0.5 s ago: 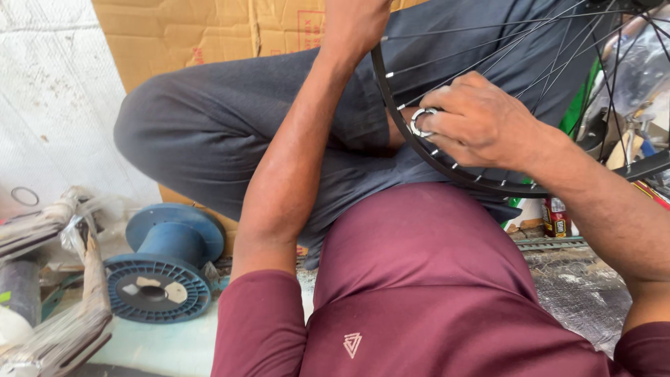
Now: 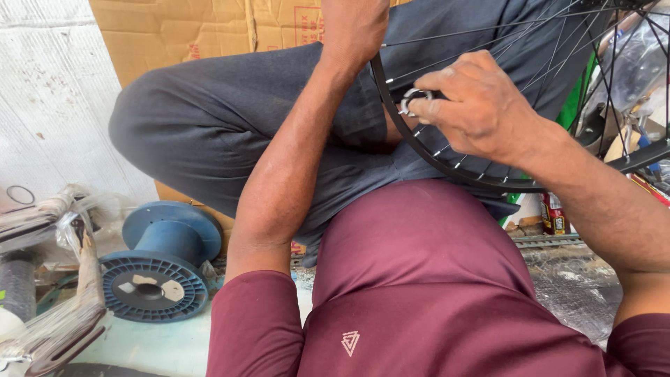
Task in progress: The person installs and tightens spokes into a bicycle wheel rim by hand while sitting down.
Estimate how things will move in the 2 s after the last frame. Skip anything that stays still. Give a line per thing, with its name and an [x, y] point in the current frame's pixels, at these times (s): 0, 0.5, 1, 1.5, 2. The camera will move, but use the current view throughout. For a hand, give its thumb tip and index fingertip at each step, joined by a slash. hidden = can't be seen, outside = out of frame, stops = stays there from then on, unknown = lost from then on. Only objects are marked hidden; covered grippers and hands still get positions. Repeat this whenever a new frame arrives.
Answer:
round silver spoke wrench: [417, 103] [397, 97] [401, 37] [390, 10] hidden
right hand: [426, 113]/[414, 108] [391, 75]/[405, 81] [401, 51]/[410, 5] [392, 15]/[415, 17] [401, 76]/[408, 44]

